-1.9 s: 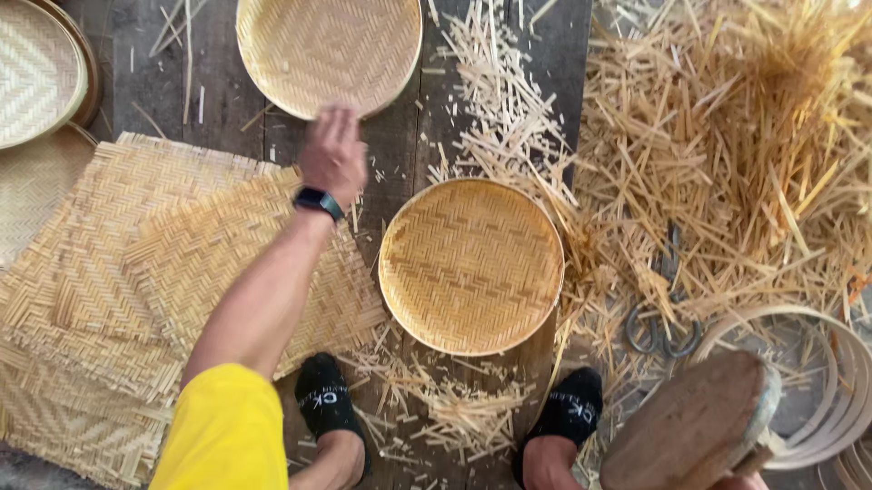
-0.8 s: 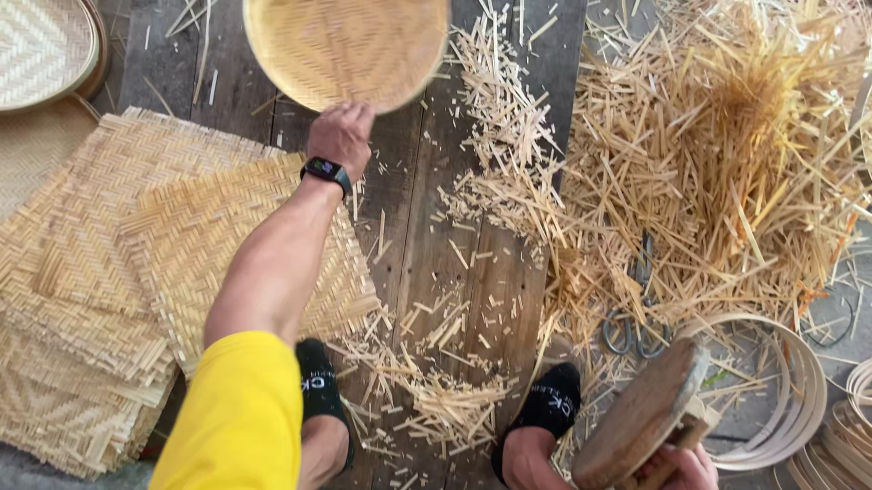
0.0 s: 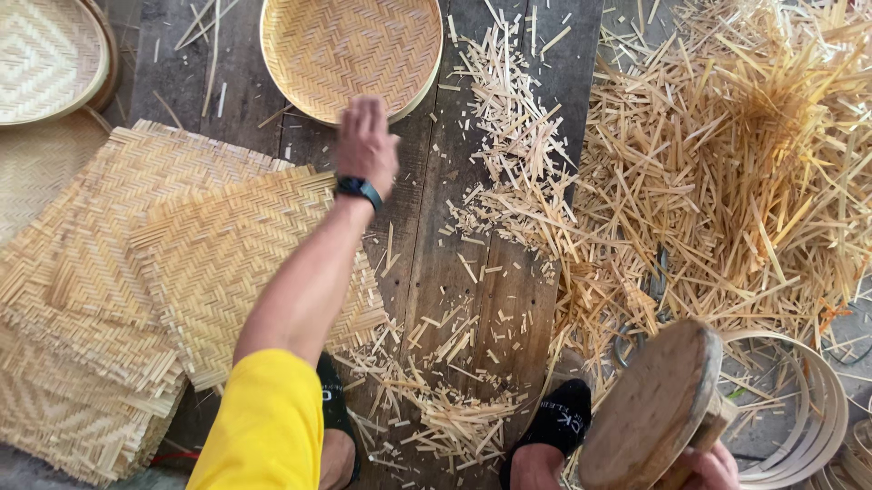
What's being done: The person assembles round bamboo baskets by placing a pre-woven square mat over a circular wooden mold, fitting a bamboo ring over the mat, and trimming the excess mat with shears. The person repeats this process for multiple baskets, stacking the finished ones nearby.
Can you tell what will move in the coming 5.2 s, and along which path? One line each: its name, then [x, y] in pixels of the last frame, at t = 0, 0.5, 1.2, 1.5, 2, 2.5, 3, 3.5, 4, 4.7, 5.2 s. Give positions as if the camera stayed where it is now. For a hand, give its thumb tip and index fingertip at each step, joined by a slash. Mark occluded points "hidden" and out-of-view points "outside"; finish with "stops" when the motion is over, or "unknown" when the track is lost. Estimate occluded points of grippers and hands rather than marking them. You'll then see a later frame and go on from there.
round wooden mold: [654, 408] [520, 305] [459, 308] [459, 308] [459, 308] [459, 308] [459, 308] hidden hidden hidden hidden
woven bamboo mat: [252, 272] [252, 272] [258, 255] [229, 273] [473, 289] [476, 295] [523, 299] [448, 294] [431, 286] [419, 282] [465, 293]
thin bamboo ring: hidden hidden hidden hidden hidden hidden hidden hidden [738, 423] [796, 433] [773, 323]
bunch of bamboo rings: [770, 408] [770, 408] [770, 408] [770, 408] [770, 408] [770, 408] [770, 408] [770, 408] [735, 422] [814, 426] [773, 400]
left hand: [390, 128]/[377, 92] [438, 264]/[430, 252] [196, 276]/[162, 284] [175, 285]/[159, 264] [396, 271]/[386, 268] [399, 275]/[380, 276] [479, 364]/[471, 366] [378, 288]/[365, 281] [368, 287]/[344, 266] [363, 284]/[334, 265] [464, 290]/[454, 253]
right hand: [717, 425]/[691, 399] [623, 315]/[590, 291] [574, 334]/[561, 330] [592, 331]/[579, 319] [554, 323]/[562, 317] [479, 352]/[491, 307] [473, 355]/[484, 309] [532, 349]/[554, 321] [661, 481]/[683, 470] [793, 489]/[802, 486] outside

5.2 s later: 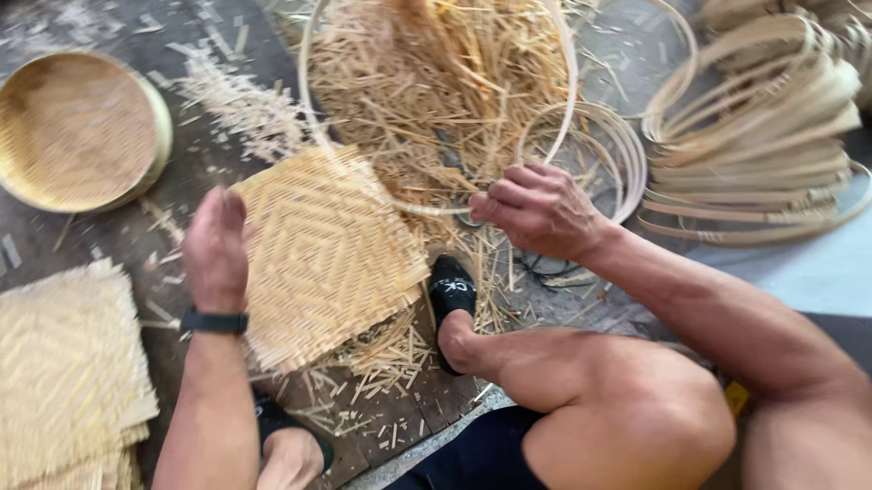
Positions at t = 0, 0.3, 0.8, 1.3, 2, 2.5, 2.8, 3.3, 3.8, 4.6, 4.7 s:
woven bamboo mat: [324, 259] [324, 259] [324, 259] [324, 259] [324, 259] [324, 259] [324, 259] [324, 259] [310, 236] [322, 243] [320, 242]
thin bamboo ring: [436, 82] [304, 126] [309, 192] [313, 230] [317, 238] [321, 239] [319, 240] [318, 239] [313, 236] [322, 243] [319, 242]
left hand: [231, 202]/[236, 195] [146, 183]/[191, 190] [164, 238]/[194, 263] [237, 272]/[226, 268] [250, 281]/[241, 280] [256, 279]/[247, 278] [254, 280]/[248, 279] [251, 281]/[245, 278] [272, 173]/[266, 159] [283, 170]/[284, 192] [282, 169]/[288, 186]
right hand: [482, 217]/[480, 210] [400, 178]/[400, 112] [406, 103]/[400, 132] [385, 195]/[390, 188] [387, 207]/[390, 201] [390, 208]/[398, 199] [386, 206]/[392, 199] [383, 195]/[390, 190] [320, 334]/[295, 290] [296, 170]/[305, 174] [290, 159]/[299, 162]

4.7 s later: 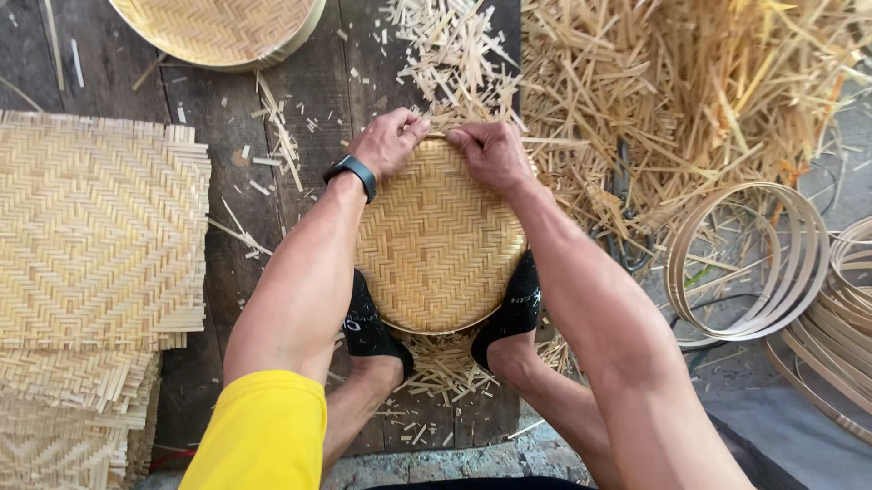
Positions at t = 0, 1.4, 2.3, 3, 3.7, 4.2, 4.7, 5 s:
woven bamboo mat: [436, 234] [430, 225] [410, 230] [451, 253] [435, 245] [435, 245] [442, 255] [443, 256]
thin bamboo ring: [436, 234] [430, 225] [410, 230] [451, 249] [436, 243] [435, 245] [442, 255] [443, 256]
large metal shears: [623, 207] [623, 207] [623, 207] [623, 207] [607, 312] [629, 227] [629, 268] [593, 268]
left hand: [427, 121]/[418, 137] [323, 147]/[340, 162] [301, 205]/[320, 205] [371, 222]/[346, 205] [477, 282]/[483, 226] [476, 281]/[482, 225] [492, 288]/[489, 228] [484, 286]/[488, 226]
right hand: [454, 128]/[458, 131] [579, 137]/[575, 150] [500, 222]/[499, 228] [557, 242]/[556, 238] [587, 326]/[580, 321] [631, 239]/[638, 236] [572, 288]/[571, 276] [565, 291]/[570, 286]

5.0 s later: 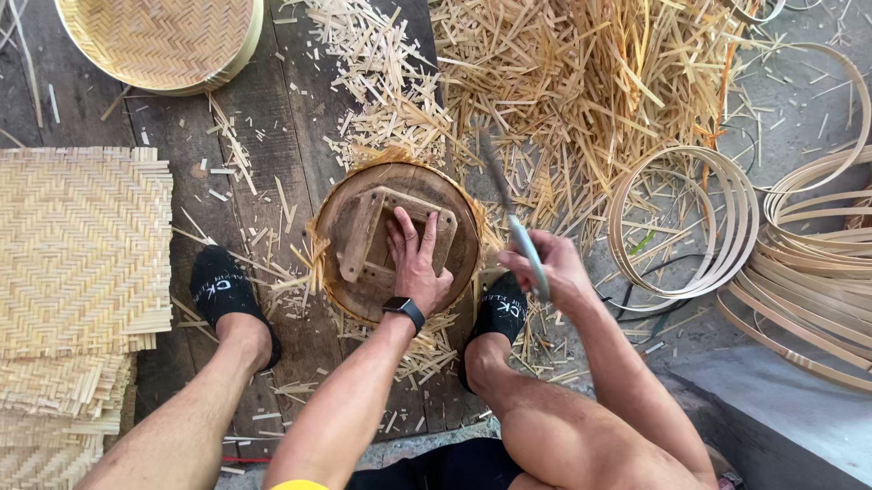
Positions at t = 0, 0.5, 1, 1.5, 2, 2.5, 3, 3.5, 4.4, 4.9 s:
round wooden mold: [398, 245] [399, 241] [392, 246] [388, 248] [390, 255] [389, 252] [388, 252] [387, 255] [383, 250] [381, 250]
woven bamboo mat: [398, 245] [399, 241] [392, 246] [388, 248] [390, 255] [389, 252] [388, 252] [387, 255] [383, 250] [381, 250]
thin bamboo ring: [398, 245] [399, 241] [392, 246] [388, 248] [390, 255] [389, 252] [388, 252] [387, 255] [383, 250] [381, 250]
large metal shears: [515, 225] [495, 211] [506, 210] [493, 205] [470, 197] [455, 189] [461, 191] [474, 199] [462, 194] [476, 200]
left hand: [440, 270]/[431, 209] [433, 287]/[449, 229] [405, 299]/[445, 256] [443, 272]/[402, 232] [430, 298]/[417, 242] [411, 314]/[419, 257] [444, 261]/[391, 215] [431, 289]/[408, 221] [440, 243]/[376, 214] [431, 284]/[397, 222]
right hand: [504, 256]/[512, 254] [514, 230]/[530, 217] [514, 220]/[531, 214] [510, 218]/[528, 204] [489, 216]/[498, 183] [466, 205]/[493, 181] [489, 209]/[498, 193] [492, 206]/[508, 204] [480, 209]/[494, 192] [498, 207]/[508, 203]

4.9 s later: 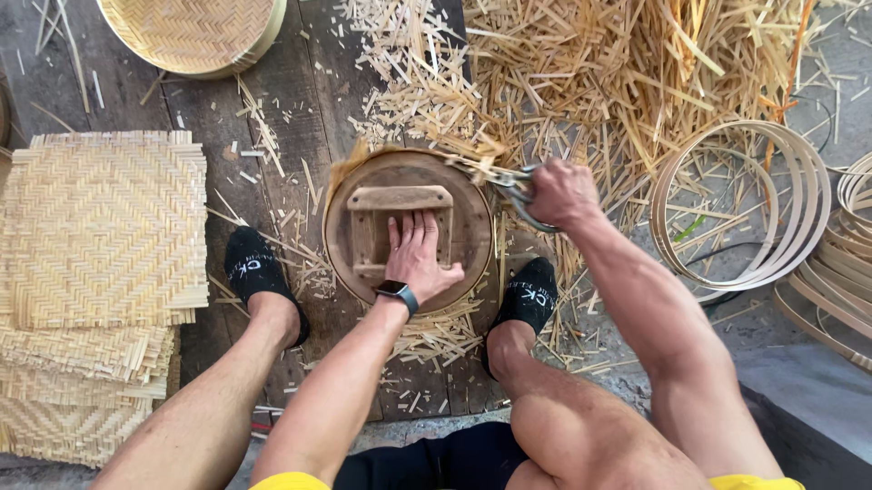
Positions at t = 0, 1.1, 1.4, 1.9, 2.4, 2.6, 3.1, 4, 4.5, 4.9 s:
large metal shears: [507, 181] [506, 183] [515, 187] [516, 184] [506, 181] [506, 181] [581, 145] [582, 154] stops
left hand: [458, 268]/[424, 204] [475, 240]/[406, 198] [464, 263]/[423, 197] [455, 279]/[438, 206] [441, 290]/[446, 218] [440, 293]/[447, 220] [436, 293]/[453, 231] [446, 168]/[429, 166] [351, 188]/[345, 187] [336, 253]/[341, 265]
right hand: [531, 189]/[543, 184] [523, 191]/[539, 172] [532, 201]/[547, 182] [533, 202]/[553, 187] [533, 193]/[547, 185] [521, 198]/[545, 175] [567, 176]/[590, 182] [488, 236]/[493, 237] [486, 255]/[492, 250] [485, 248]/[491, 239]

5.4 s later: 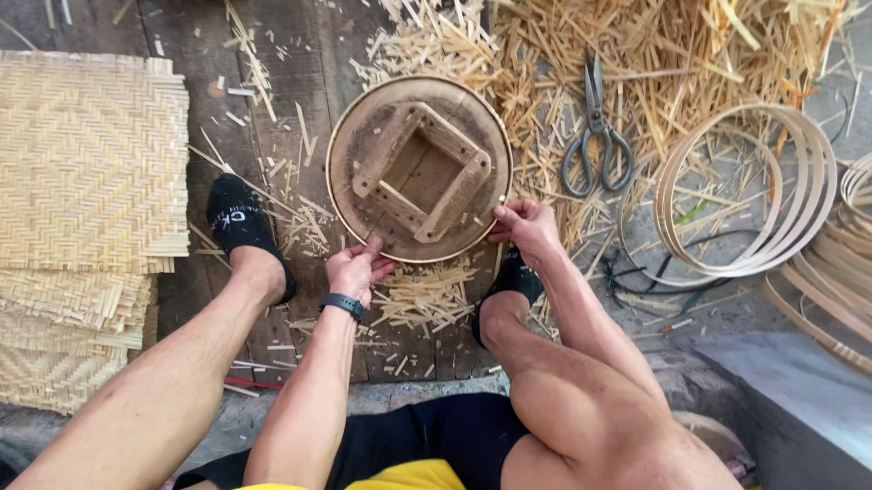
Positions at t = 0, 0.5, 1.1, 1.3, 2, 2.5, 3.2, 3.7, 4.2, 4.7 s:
round wooden mold: [418, 169] [411, 147] [482, 143] [508, 205] [460, 203] [460, 203] [460, 203] [460, 203] [460, 203] hidden
woven bamboo mat: hidden [394, 144] [466, 117] [379, 80] [389, 147] [393, 124] outside outside stops
thin bamboo ring: [418, 169] [402, 147] [473, 117] [379, 80] [389, 147] [393, 124] outside outside stops
woven bamboo mat: [89, 163] [89, 163] [89, 163] [89, 163] [89, 163] [89, 163] [89, 163] [89, 163] outside [431, 160]
left hand: [378, 242]/[377, 248] [356, 201]/[332, 214] [397, 203]/[375, 140] [295, 129]/[305, 101] [269, 106]/[284, 109] [442, 224]/[458, 193] outside [234, 26]/outside [36, 133]/[12, 111] [427, 272]/[439, 237]
right hand: [497, 208]/[500, 213] [453, 174]/[468, 141] [519, 158]/[505, 166] [601, 213]/[550, 185] [517, 225]/[510, 218] [509, 232]/[510, 227] [515, 248]/[514, 238] [512, 239]/[513, 230] [511, 227]/[512, 222] [520, 178]/[517, 169]

